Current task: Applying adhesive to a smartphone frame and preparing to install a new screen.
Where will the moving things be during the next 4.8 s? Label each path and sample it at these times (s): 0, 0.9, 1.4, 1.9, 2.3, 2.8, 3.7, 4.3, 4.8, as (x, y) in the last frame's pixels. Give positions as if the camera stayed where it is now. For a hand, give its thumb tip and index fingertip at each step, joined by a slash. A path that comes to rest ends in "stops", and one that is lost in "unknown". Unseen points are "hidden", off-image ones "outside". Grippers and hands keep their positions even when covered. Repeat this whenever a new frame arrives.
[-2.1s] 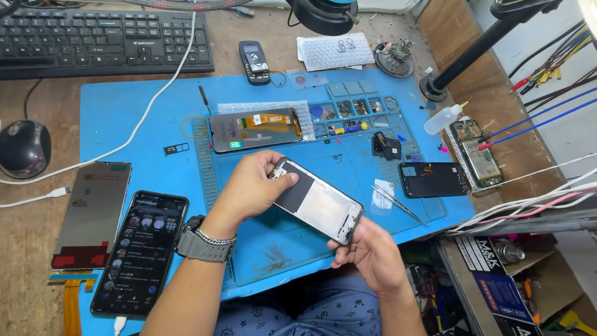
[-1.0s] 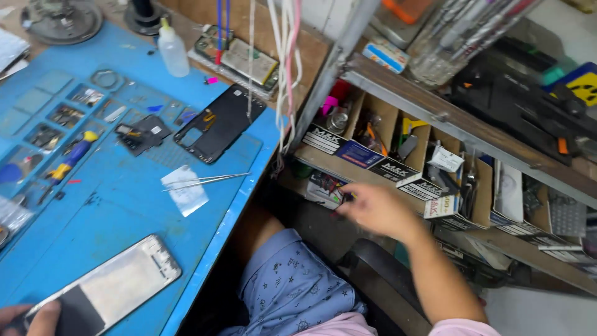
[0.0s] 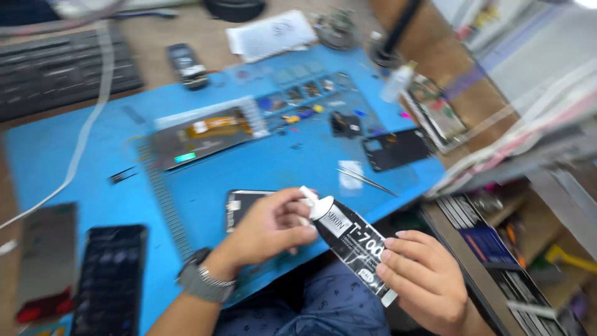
black and white T-7000 glue tube: (354, 245) (261, 235) (268, 223) (265, 221) (268, 218) (276, 216) (268, 214) (273, 220) (281, 210)
small white glue cap: (307, 194) (242, 227) (233, 214) (263, 190) (265, 194) (287, 190) (280, 184) (286, 197) (296, 170)
left hand: (314, 235)/(316, 201) (285, 239)/(294, 218) (274, 213)/(275, 192) (286, 221)/(283, 210) (286, 222)/(283, 214) (291, 228)/(282, 225) (275, 206)/(269, 216) (281, 219)/(291, 226) (288, 215)/(294, 218)
right hand: (387, 279)/(382, 268) (305, 237)/(303, 234) (301, 257)/(300, 222) (293, 247)/(293, 248) (290, 235)/(294, 225) (302, 228)/(307, 221) (286, 238)/(288, 207) (290, 233)/(302, 232) (303, 236)/(306, 207)

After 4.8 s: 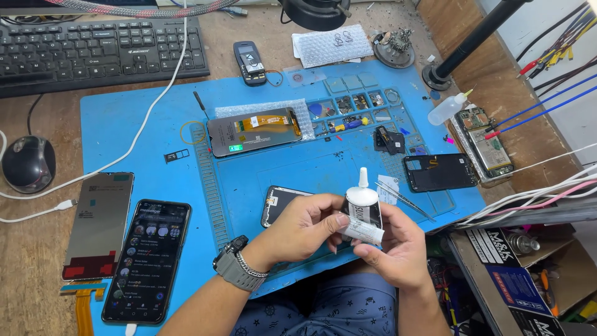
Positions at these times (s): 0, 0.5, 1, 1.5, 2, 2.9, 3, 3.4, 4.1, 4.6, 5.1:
smartphone frame: (282, 202) (282, 202) (282, 202) (282, 202) (282, 202) (282, 202) (282, 202) (282, 202) (282, 202) (282, 202) (305, 215)
black and white T-7000 glue tube: (363, 215) (363, 211) (354, 212) (361, 226) (379, 223) (380, 240) (381, 241) (405, 262) (416, 249) (406, 245) (389, 226)
small white glue cap: (363, 176) (363, 181) (348, 184) (346, 206) (363, 203) (340, 225) (341, 224) (300, 196) (280, 172) (274, 170) (274, 170)
left hand: (348, 219)/(352, 223) (355, 226)/(350, 223) (353, 229)/(326, 227) (354, 244)/(352, 230) (345, 243)/(350, 199) (340, 231)/(352, 219) (341, 229)/(346, 227) (294, 188)/(294, 211) (274, 176)/(275, 176) (285, 190)/(278, 174) (269, 233)/(272, 189)
right hand: (360, 243)/(364, 215) (367, 225)/(358, 222) (359, 227)/(353, 228) (356, 244)/(356, 237) (372, 238)/(360, 223) (364, 248)/(366, 224) (365, 251)/(368, 224) (391, 260)/(405, 239) (410, 260)/(395, 245) (402, 256)/(388, 241) (375, 234)/(383, 217)

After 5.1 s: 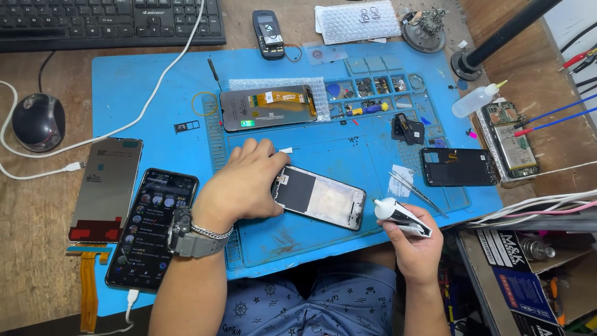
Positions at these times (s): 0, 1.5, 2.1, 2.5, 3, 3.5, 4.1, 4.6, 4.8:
smartphone frame: (318, 197) (362, 158) (336, 172) (327, 179) (458, 153) (473, 135) (464, 127) (458, 128) (455, 128)
black and white T-7000 glue tube: (401, 217) (368, 202) (371, 205) (394, 199) (385, 206) (380, 205) stops
left hand: (278, 213)/(283, 169) (331, 161)/(327, 154) (339, 167)/(335, 158) (342, 185)/(346, 155) (345, 204)/(340, 179) (342, 202)/(339, 175) stops
right hand: (386, 224)/(396, 207) (351, 204)/(367, 189) (356, 207)/(366, 198) (378, 203)/(384, 188) (371, 211)/(373, 197) (368, 210)/(372, 195) stops

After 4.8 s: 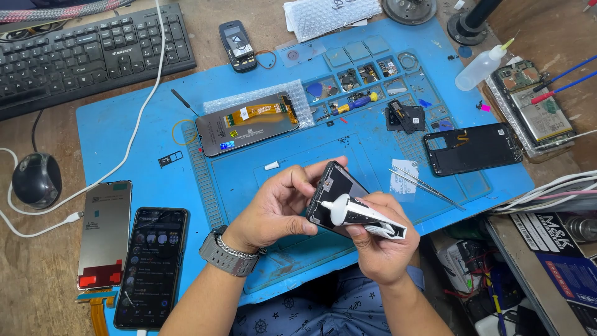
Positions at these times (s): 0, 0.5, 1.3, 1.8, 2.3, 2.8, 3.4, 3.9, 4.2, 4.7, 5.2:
black and white T-7000 glue tube: (367, 217) (367, 219) (367, 221) (366, 221) (365, 224) (366, 225) (365, 229) (365, 229) (364, 230) (364, 232) (366, 234)
right hand: (353, 226)/(358, 206) (353, 228)/(357, 207) (354, 232)/(359, 210) (353, 231)/(357, 210) (353, 233)/(357, 212) (353, 236)/(356, 212) (350, 238)/(354, 215) (351, 240)/(355, 216) stops

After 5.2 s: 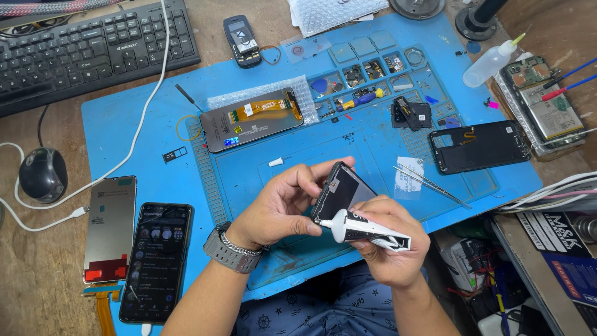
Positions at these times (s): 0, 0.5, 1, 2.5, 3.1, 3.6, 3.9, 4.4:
smartphone frame: (347, 199) (346, 199) (320, 199) (308, 196) stops
black and white T-7000 glue tube: (369, 231) (374, 229) (399, 217) (342, 186) (342, 189) (340, 189) (340, 189) (345, 186)
left hand: (319, 228)/(313, 198) (321, 230)/(314, 199) (298, 193)/(306, 174) (288, 165)/(307, 158) stops
right hand: (356, 241)/(358, 216) (363, 238)/(359, 216) (394, 230)/(388, 207) (323, 194)/(334, 186) (324, 195)/(334, 187) (323, 197)/(333, 187) (323, 198)/(332, 188) (327, 193)/(338, 181)

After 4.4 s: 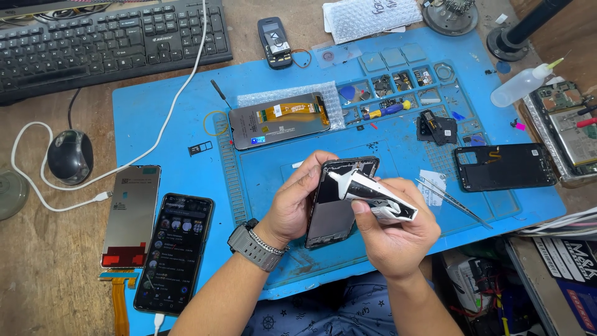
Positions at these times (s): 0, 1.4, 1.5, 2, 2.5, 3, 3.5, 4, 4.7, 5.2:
black and white T-7000 glue tube: (376, 195) (374, 199) (375, 198) (373, 200) (373, 204) (374, 204) (372, 205) (373, 208) (369, 208) (369, 212)
right hand: (357, 200)/(368, 190) (357, 205)/(365, 203) (357, 204)/(366, 198) (356, 207)/(365, 197) (355, 210)/(363, 198) (356, 210)/(364, 197) (355, 212)/(362, 197) (356, 213)/(363, 201) stops

